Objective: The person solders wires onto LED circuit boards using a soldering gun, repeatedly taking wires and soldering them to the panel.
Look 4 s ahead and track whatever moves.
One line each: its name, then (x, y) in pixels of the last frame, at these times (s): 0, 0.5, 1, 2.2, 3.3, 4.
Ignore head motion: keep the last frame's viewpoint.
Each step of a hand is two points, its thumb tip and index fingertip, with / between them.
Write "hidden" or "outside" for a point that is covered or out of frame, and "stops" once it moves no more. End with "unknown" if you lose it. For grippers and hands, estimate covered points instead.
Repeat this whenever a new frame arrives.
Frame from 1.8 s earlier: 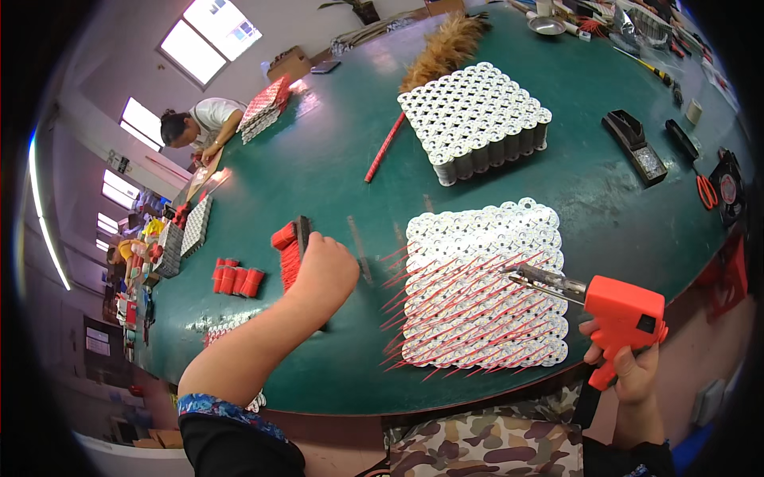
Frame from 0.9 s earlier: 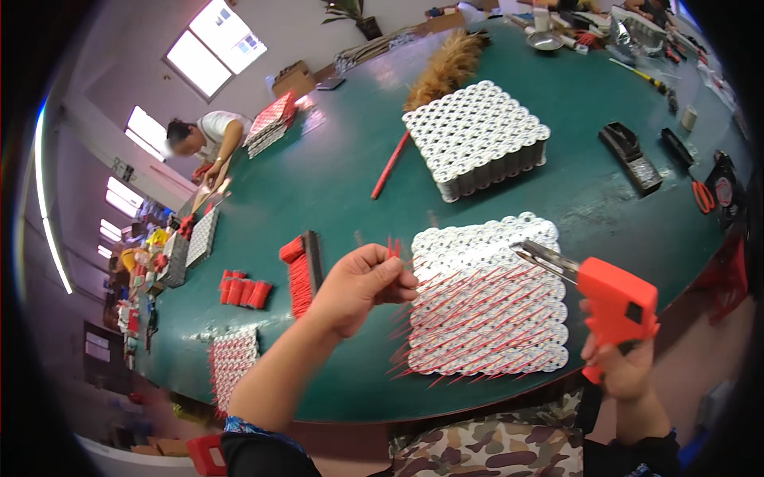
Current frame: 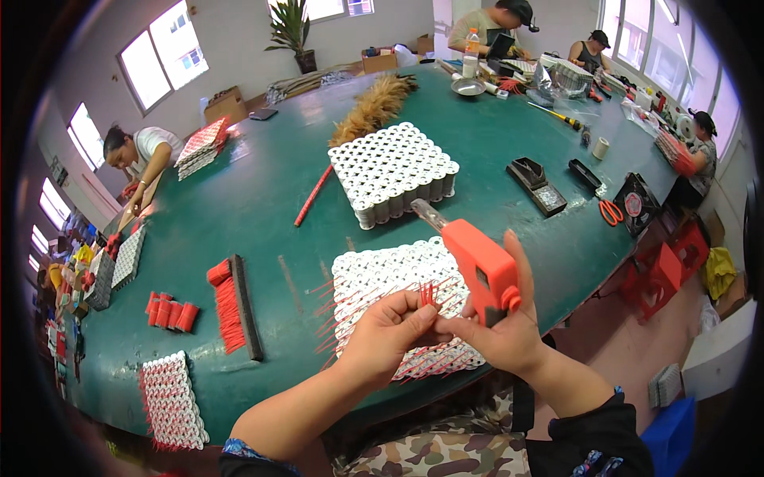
orange soldering gun: (480, 259) (453, 274) (476, 269) (487, 261) (443, 292) (440, 295)
small bunch of red wires: (427, 296) (437, 328) (435, 327) (339, 271) (358, 283) (359, 284)
left hand: (427, 304)/(433, 311) (441, 336)/(449, 339) (435, 335)/(441, 345) (326, 279)/(328, 271) (348, 295)/(351, 285) (348, 297)/(351, 286)
right hand: (448, 329)/(505, 233) (445, 325)/(475, 245) (453, 322)/(486, 239) (480, 303)/(470, 271) (442, 329)/(435, 288) (439, 331)/(431, 287)

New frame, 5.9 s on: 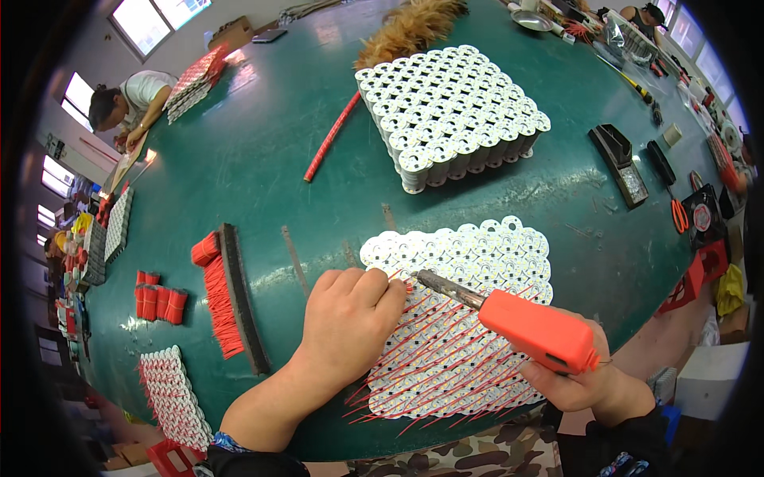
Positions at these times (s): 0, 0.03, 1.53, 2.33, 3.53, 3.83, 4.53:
orange soldering gun: (535, 328) (535, 328) (525, 331) (528, 331) (568, 317) (551, 320) (548, 321)
small bunch of red wires: (407, 286) (407, 286) (408, 286) (408, 287) (425, 279) stops
left hand: (391, 303)/(398, 288) (391, 303)/(397, 288) (391, 301)/(397, 288) (393, 300)/(397, 289) (401, 294)/(415, 278) unknown
right hand: (522, 373)/(522, 321) (521, 372)/(522, 320) (517, 376)/(515, 317) (517, 378)/(516, 321) (544, 369)/(549, 324) (536, 359)/(546, 306) (534, 365)/(540, 309)

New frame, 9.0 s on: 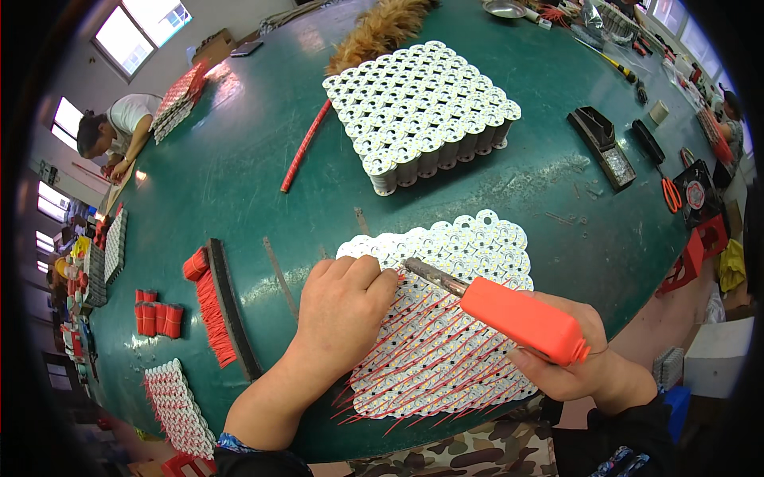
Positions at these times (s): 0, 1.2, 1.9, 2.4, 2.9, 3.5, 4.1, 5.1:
orange soldering gun: hidden (515, 321) (516, 321) (515, 319) (515, 319) (531, 311) (511, 317) (567, 304)

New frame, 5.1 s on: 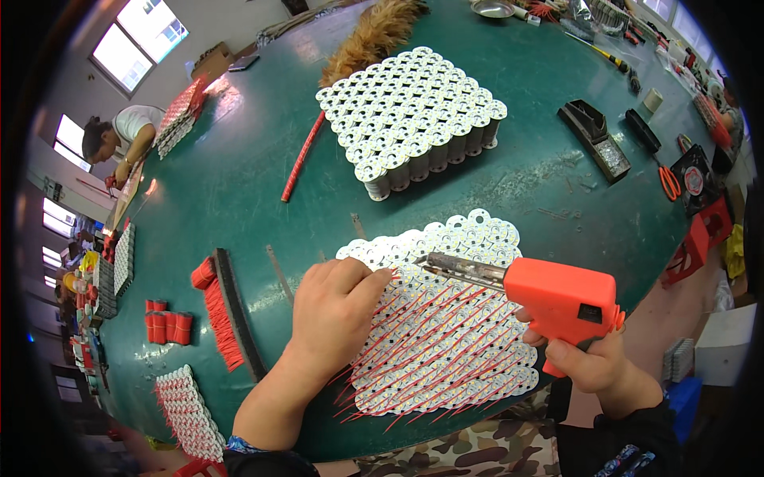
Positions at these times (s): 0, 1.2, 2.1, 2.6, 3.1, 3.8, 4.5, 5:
orange soldering gun: (559, 297) (571, 305) (581, 305) (588, 305) (591, 304) (596, 305) (537, 228) (531, 238)
small bunch of red wires: (393, 274) (381, 274) (365, 256) (384, 268) hidden hidden (452, 289) (492, 301)
left hand: (374, 294)/(384, 279) (369, 274)/(361, 275) (361, 261)/(358, 257) (381, 273)/(375, 268) (373, 271)/(362, 270) (369, 271)/(368, 268) (454, 306)/(448, 289) (492, 314)/(478, 301)
right hand: (548, 350)/(537, 297) (555, 358)/(551, 310) (563, 359)/(562, 307) (570, 356)/(572, 309) (575, 354)/(578, 307) (580, 356)/(584, 303) (515, 297)/(518, 248) (500, 304)/(511, 268)

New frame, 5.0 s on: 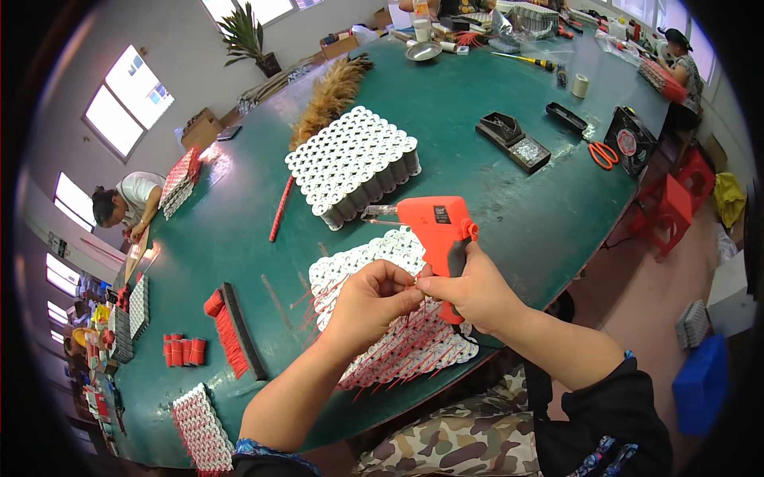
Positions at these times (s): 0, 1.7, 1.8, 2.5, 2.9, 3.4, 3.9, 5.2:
orange soldering gun: (436, 229) (466, 284) (458, 292) (519, 258) (508, 260) (520, 267) (537, 272) (463, 302)
small bunch of red wires: (417, 283) (428, 324) (428, 323) (312, 276) (329, 256) (325, 267) (312, 268) (356, 292)
left hand: (420, 293)/(408, 285) (419, 326)/(428, 329) (419, 326)/(429, 329) (309, 285)/(311, 286) (327, 265)/(324, 268) (324, 273)/(326, 275) (311, 276)/(313, 276) (347, 309)/(350, 297)
right hand: (419, 281)/(428, 256) (443, 333)/(438, 290) (439, 340)/(435, 295) (494, 303)/(488, 273) (494, 299)/(482, 272) (508, 304)/(494, 275) (520, 312)/(507, 282) (457, 338)/(442, 305)

